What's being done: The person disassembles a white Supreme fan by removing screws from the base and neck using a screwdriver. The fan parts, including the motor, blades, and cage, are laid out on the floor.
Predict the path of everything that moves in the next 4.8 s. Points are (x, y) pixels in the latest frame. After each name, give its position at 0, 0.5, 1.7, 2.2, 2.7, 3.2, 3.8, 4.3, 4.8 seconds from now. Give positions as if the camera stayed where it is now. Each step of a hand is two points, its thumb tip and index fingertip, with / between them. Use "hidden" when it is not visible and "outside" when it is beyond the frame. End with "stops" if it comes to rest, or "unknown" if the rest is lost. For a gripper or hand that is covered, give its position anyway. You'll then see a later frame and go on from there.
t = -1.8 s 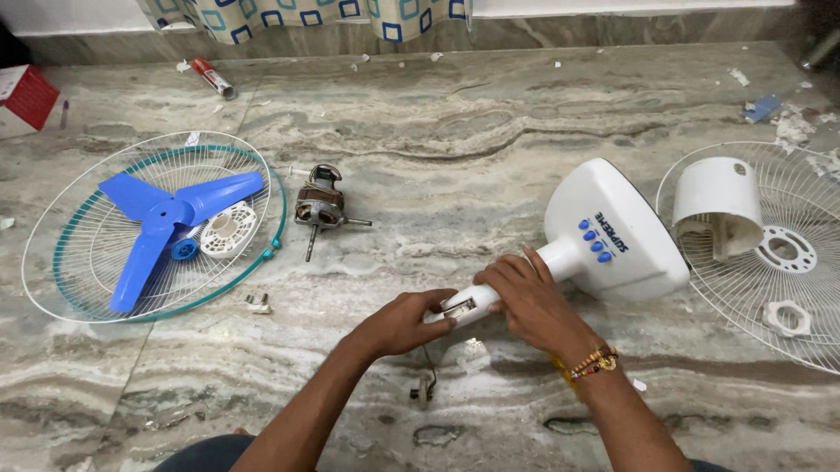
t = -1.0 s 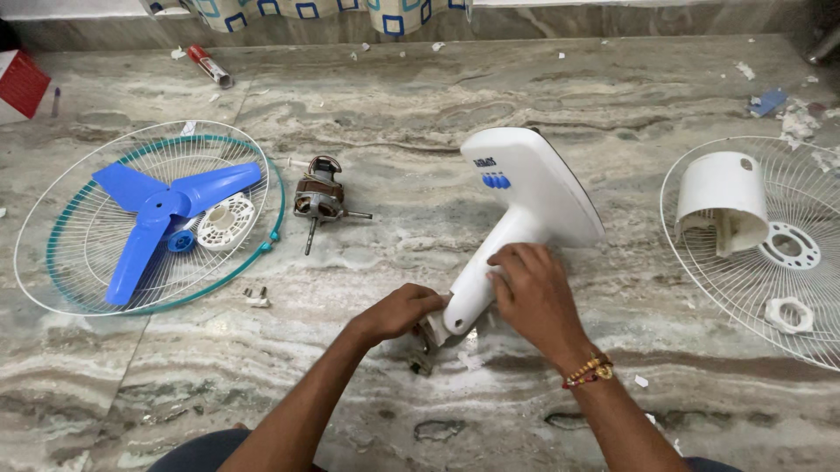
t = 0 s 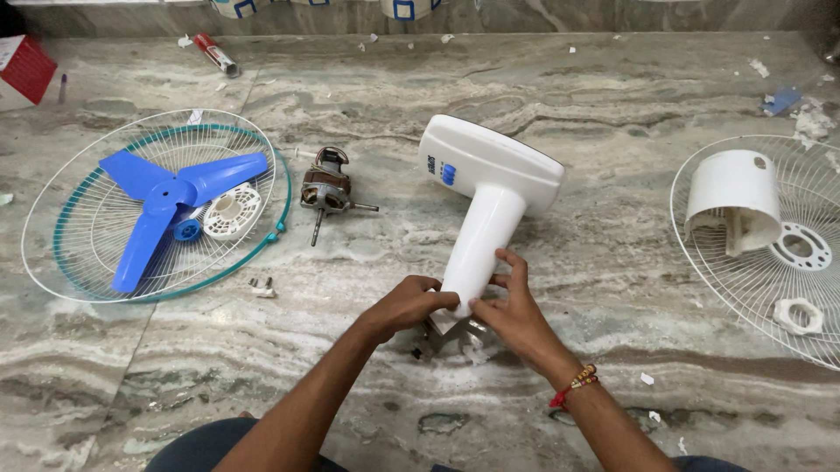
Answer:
white Supreme fan stand: (495, 199) (499, 196) (550, 215) (550, 216) (559, 215) (554, 206) (549, 202) (545, 197) (552, 201)
white neck bracket with metal linkage: (442, 323) (447, 317) hidden hidden (453, 320) (464, 316) (464, 311) (466, 306) (474, 311)
left hand: (454, 303)/(446, 300) (461, 299)/(447, 303) (470, 316)/(451, 296) (464, 310)/(448, 291) (472, 284)/(462, 274) (454, 289)/(456, 271) (456, 283)/(455, 263) (455, 279)/(457, 262) (462, 277)/(467, 268)
right hand: (473, 301)/(502, 252) (474, 289)/(472, 280) (471, 288)/(472, 288) (470, 289)/(470, 289) (481, 290)/(480, 288) (489, 299)/(485, 289) (491, 304)/(489, 282) (495, 303)/(494, 280) (501, 301)/(491, 284)

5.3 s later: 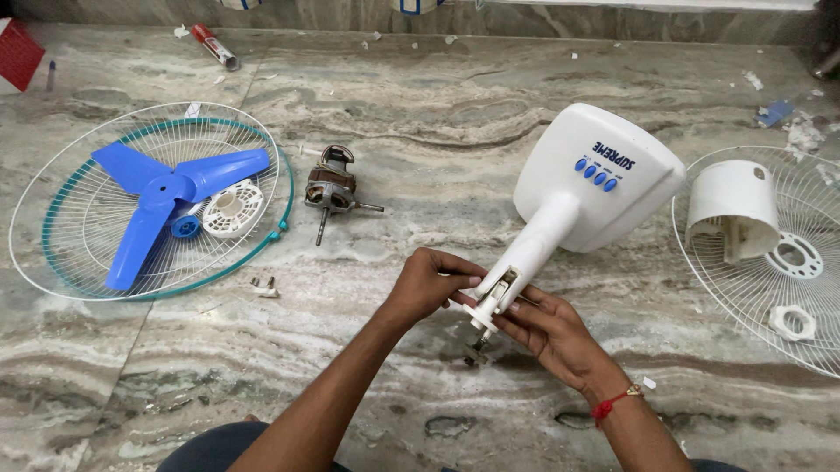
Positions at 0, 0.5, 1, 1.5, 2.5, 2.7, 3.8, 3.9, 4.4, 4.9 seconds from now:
white Supreme fan stand: (567, 206) (565, 203) (563, 199) (554, 197) (550, 203) (550, 201) (557, 196) (554, 196) (555, 200) (547, 203)
white neck bracket with metal linkage: (483, 315) (481, 311) (484, 309) (476, 309) (470, 318) (470, 320) (483, 321) (483, 323) (465, 319) (461, 320)
yellow screwdriver: hidden hidden hidden hidden hidden hidden hidden hidden (567, 348) (517, 336)
left hand: (476, 280)/(483, 273) (475, 279)/(480, 272) (478, 279)/(485, 273) (468, 280)/(472, 276) (466, 286)/(467, 286) (465, 287)/(468, 286) (508, 302)/(479, 285) (508, 301)/(482, 289) (487, 303)/(474, 284) (473, 320)/(473, 279)
right hand: (513, 305)/(499, 288) (510, 302)/(500, 283) (515, 297)/(508, 282) (506, 298)/(505, 283) (500, 305)/(503, 288) (499, 304)/(502, 289) (518, 301)/(503, 288) (520, 302)/(505, 285) (569, 369)/(584, 352) (526, 355)/(532, 344)

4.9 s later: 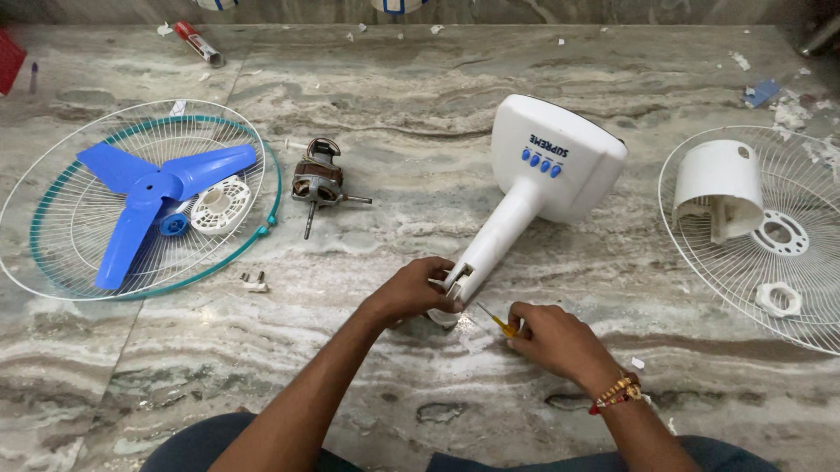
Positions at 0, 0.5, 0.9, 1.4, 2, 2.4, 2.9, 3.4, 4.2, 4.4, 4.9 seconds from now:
white neck bracket with metal linkage: (445, 311) (448, 311) (449, 312) (448, 310) (452, 313) (451, 313) (451, 317) (459, 324) stops
yellow screwdriver: (503, 325) (502, 316) (499, 316) (497, 308) (497, 309) (498, 310) (540, 277) (463, 307) (472, 301) (481, 296) (514, 280)
metal pivot pin: hidden hidden hidden hidden hidden hidden hidden hidden (418, 241) (412, 236) (390, 296)
left hand: (459, 311)/(459, 270) (451, 303)/(457, 277) (448, 300)/(451, 276) (449, 295)/(455, 277) (444, 286)/(458, 278) (447, 281)/(453, 276) (447, 284)/(453, 281) (456, 292)/(453, 288) (405, 244)/(408, 244) (400, 242)/(404, 241) (378, 262)/(378, 266)
right hand: (512, 344)/(518, 332) (508, 330)/(511, 318) (504, 328)/(506, 317) (508, 310)/(502, 323) (511, 313)/(500, 327) (509, 309)/(501, 327) (527, 283)/(534, 283) (473, 313)/(453, 258) (472, 303)/(462, 267) (479, 299)/(471, 256) (503, 276)/(503, 249)

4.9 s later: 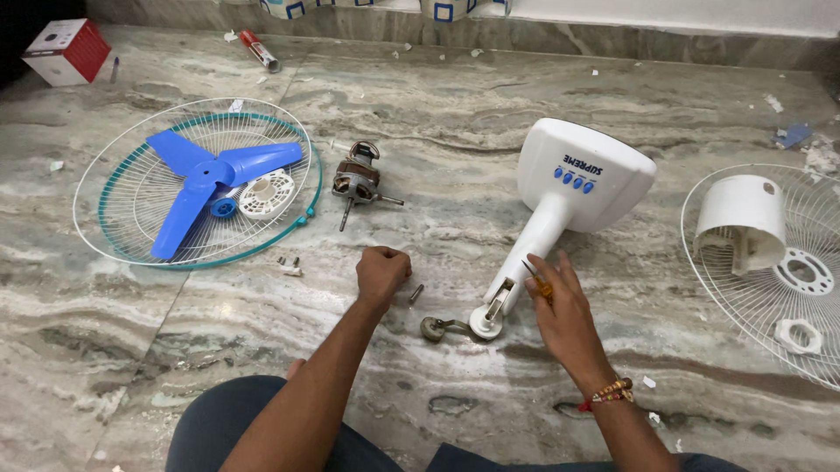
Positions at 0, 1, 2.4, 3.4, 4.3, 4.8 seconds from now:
white Supreme fan stand: (558, 206) (558, 206) (558, 206) (558, 206) (599, 221) (604, 225)
white neck bracket with metal linkage: (486, 323) (486, 323) (486, 323) (497, 324) (489, 293) (472, 275)
yellow screwdriver: (541, 285) (550, 280) (597, 287) (635, 349) stops
left hand: (407, 260)/(407, 264) (352, 263)/(349, 257) (391, 227)/(374, 221) (526, 312)/(485, 249) (489, 294)/(505, 253) (477, 289)/(479, 246)
right hand: (529, 282)/(531, 256) (535, 274)/(537, 272) (578, 295)/(595, 308) (624, 288)/(654, 283) (655, 235)/(720, 217) (638, 272)/(680, 266)

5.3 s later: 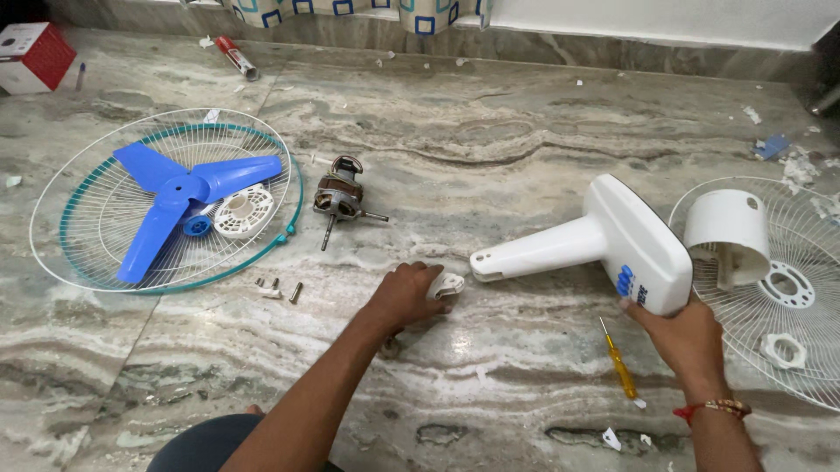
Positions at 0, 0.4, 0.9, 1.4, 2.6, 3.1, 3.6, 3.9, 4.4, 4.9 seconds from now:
white Supreme fan stand: (601, 240) (603, 239) (598, 238) (600, 236) (592, 236) (592, 234) stops
white neck bracket with metal linkage: (445, 285) (446, 291) (443, 288) (413, 226) (417, 216) (421, 214) (427, 204) stops
left hand: (447, 311)/(440, 272) (432, 320)/(418, 294) (418, 302)/(406, 295) (397, 247)/(390, 250) (384, 287)/(384, 251) (386, 264)/(393, 244) (387, 257)/(395, 233) (385, 262)/(405, 246) (392, 265)/(394, 229) (381, 257)/(386, 225)
right hand: (625, 309)/(655, 304) (622, 299)/(654, 286) (617, 282)/(669, 260) (618, 281)/(672, 262) (620, 289)/(651, 261) (620, 285)/(652, 258) (618, 283)/(651, 256) (617, 284)/(651, 258) (617, 286)/(648, 264) (615, 285)/(644, 267)

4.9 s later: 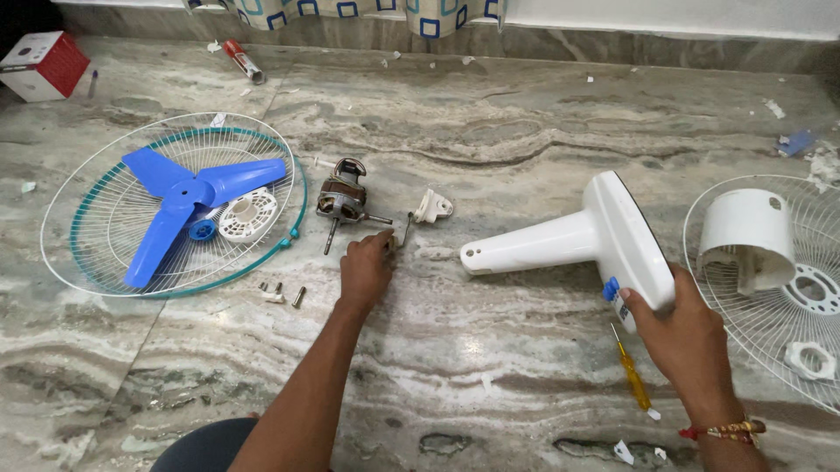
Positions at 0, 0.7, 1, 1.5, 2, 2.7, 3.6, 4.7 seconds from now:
white Supreme fan stand: (595, 239) (601, 241) (598, 244) (606, 229) (536, 252) (521, 253) (526, 243) (526, 243)
left hand: (386, 263)/(391, 230) (417, 295)/(405, 244) (422, 294)/(400, 242) (426, 300)/(404, 245) (429, 305)/(405, 245) (429, 309)/(409, 250) (477, 365)/(487, 305) (478, 344)/(483, 288)
right hand: (625, 294)/(656, 275) (624, 299)/(657, 278) (621, 308)/(655, 287) (639, 304)/(665, 306) (586, 304)/(579, 307) (553, 317)/(573, 312) (639, 300)/(640, 294) (722, 359)/(707, 325)

